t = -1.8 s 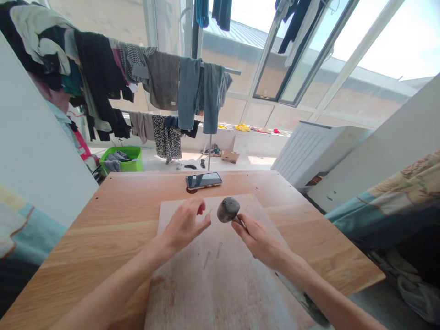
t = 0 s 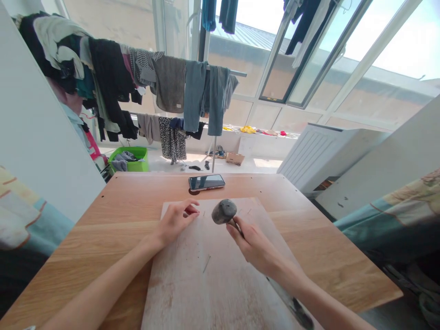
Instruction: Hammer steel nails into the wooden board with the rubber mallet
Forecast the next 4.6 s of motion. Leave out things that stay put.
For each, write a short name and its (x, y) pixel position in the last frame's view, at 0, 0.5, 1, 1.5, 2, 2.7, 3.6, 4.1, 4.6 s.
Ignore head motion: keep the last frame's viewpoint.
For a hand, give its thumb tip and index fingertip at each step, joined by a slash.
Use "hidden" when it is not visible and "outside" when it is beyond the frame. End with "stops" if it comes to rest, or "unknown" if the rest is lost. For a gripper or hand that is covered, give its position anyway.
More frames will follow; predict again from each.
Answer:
black rubber mallet with white handle: (247, 242) (226, 232) (243, 256) (243, 256) (243, 257) (236, 242) (265, 263) (255, 257) (255, 257)
pale wooden board: (220, 268) (220, 268) (220, 268) (220, 268) (220, 268) (220, 268) (220, 268) (223, 258) (282, 258)
steel nail: (207, 263) (207, 263) (211, 260) (200, 228) (187, 215) stops
left hand: (197, 214)/(199, 208) (196, 215)/(197, 212) (205, 273)/(209, 269) (194, 240)/(201, 242) (185, 215)/(187, 215) (186, 216)/(188, 211) (186, 219)/(186, 206) (158, 261)/(161, 235) (230, 300)/(243, 272)
right hand: (229, 226)/(228, 234) (208, 219)/(208, 223) (228, 245)/(227, 253) (231, 246)/(226, 249) (232, 246)/(228, 249) (217, 228)/(218, 237) (260, 229)/(249, 239) (303, 287)/(289, 273) (357, 279)/(344, 262)

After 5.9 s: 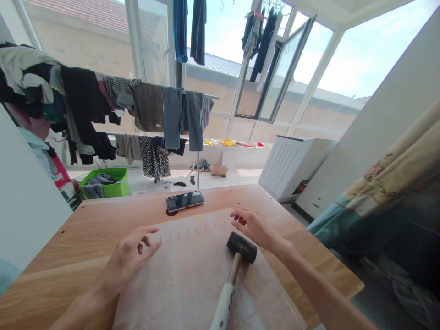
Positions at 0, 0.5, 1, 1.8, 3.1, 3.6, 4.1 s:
pale wooden board: (202, 277) (202, 277) (202, 277) (202, 277) (151, 281) (124, 291) (195, 283)
left hand: (158, 242)/(156, 233) (166, 236)/(165, 237) (173, 236)/(175, 235) (187, 229)/(188, 229) unknown
right hand: (234, 223)/(230, 222) (221, 220)/(218, 227) unknown

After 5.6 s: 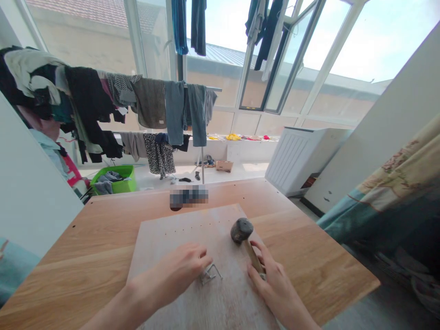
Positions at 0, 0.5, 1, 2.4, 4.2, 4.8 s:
black rubber mallet with white handle: (256, 262) (258, 264) (255, 263) (254, 248) stops
steel nail: hidden hidden hidden hidden (225, 271) (222, 217)
steel nail: hidden hidden (214, 268) (227, 216) stops
left hand: (191, 266)/(203, 276) (195, 275)/(202, 287) (203, 270)/(215, 274) (228, 219)/(230, 218) (214, 276)/(217, 287) (221, 220)/(224, 220)
right hand: (251, 263)/(248, 242) (250, 264)/(247, 242) (246, 260)/(242, 249) (246, 224)/(243, 229) (247, 225)/(246, 235) (245, 226)/(242, 226)

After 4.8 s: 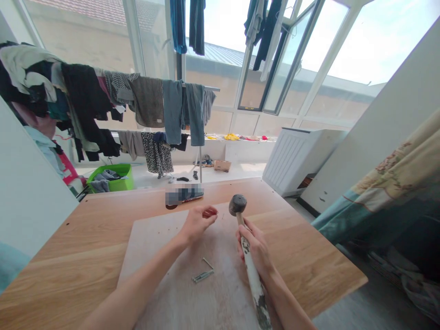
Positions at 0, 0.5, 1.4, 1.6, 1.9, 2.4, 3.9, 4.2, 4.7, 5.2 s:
black rubber mallet with white handle: (246, 247) (243, 249) (236, 252) (237, 251) (240, 251) (240, 252) (234, 251) (225, 247) (223, 254) (227, 252)
steel nail: hidden hidden hidden hidden (211, 263) (210, 242) (204, 216) (203, 215) (202, 218) (202, 221)
left hand: (215, 219)/(218, 219) (212, 219)/(217, 214) (210, 221)/(218, 214) (210, 225)/(216, 215) (205, 266)/(207, 271) (203, 257)/(205, 259) (204, 221)/(208, 216) (204, 222)/(207, 216) (204, 222)/(206, 220) (202, 264)/(202, 258)
right hand: (238, 225)/(235, 224) (234, 227)/(230, 227) (227, 230)/(221, 229) (228, 230)/(222, 226) (230, 228)/(227, 229) (231, 228)/(228, 231) (225, 229)/(222, 235) (216, 225)/(212, 229) (213, 231)/(209, 231) (218, 229)/(213, 229)

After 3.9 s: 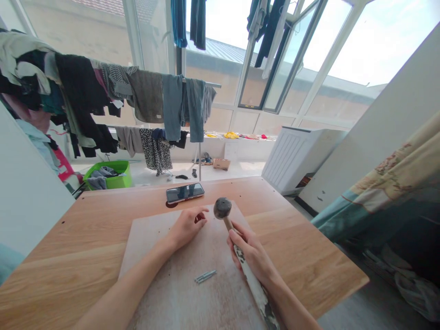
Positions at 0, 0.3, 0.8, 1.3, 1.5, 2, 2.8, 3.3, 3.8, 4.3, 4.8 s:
black rubber mallet with white handle: (238, 251) (229, 247) (226, 254) (231, 252) (230, 253) (232, 253) (230, 254) (221, 255) (220, 257) (229, 252) (228, 252)
steel nail: hidden hidden hidden hidden (219, 269) (196, 221) (196, 220) (196, 217) (196, 218) (195, 222) (195, 222)
left hand: (205, 220)/(210, 215) (205, 220)/(209, 215) (205, 221)/(207, 218) (205, 264)/(204, 258) (213, 279)/(217, 276) (193, 225)/(195, 231) (196, 224)/(200, 222) (196, 222)/(200, 215) (195, 223)/(200, 215) (196, 258)/(196, 252) (189, 248)/(191, 252)
right hand: (229, 229)/(225, 234) (220, 224)/(215, 228) (216, 230)/(211, 230) (222, 229)/(216, 228) (222, 229)/(215, 230) (223, 227)/(217, 226) (220, 229)/(214, 224) (212, 232)/(205, 227) (210, 234)/(203, 228) (218, 228)/(213, 230) (219, 229)/(214, 229)

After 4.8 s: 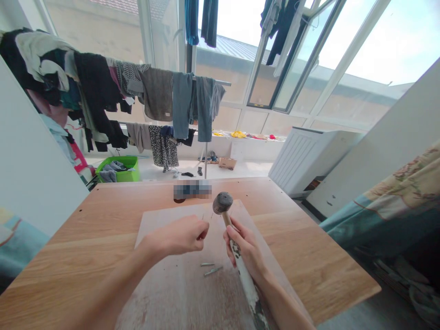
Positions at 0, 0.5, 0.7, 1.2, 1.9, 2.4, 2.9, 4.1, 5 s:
black rubber mallet with white handle: (235, 248) (236, 249) (234, 250) (214, 248) (219, 249) (228, 248) (226, 248) (207, 255) (231, 244)
steel nail: (205, 237) (194, 218) (195, 217) (193, 216) (193, 220) stops
left hand: (196, 242)/(198, 246) (194, 218)/(196, 223) (194, 220)/(198, 218) (195, 220)/(196, 216) (194, 225)/(191, 216) (201, 266)/(201, 264) (177, 224)/(178, 226) (185, 224)/(189, 216) (208, 269)/(210, 268)
right hand: (227, 225)/(221, 226) (226, 226)/(221, 227) (224, 226)/(222, 233) (205, 226)/(200, 218) (212, 226)/(207, 226) (221, 221)/(219, 227) (219, 221)/(216, 226) (196, 234)/(189, 227) (223, 218)/(222, 228)

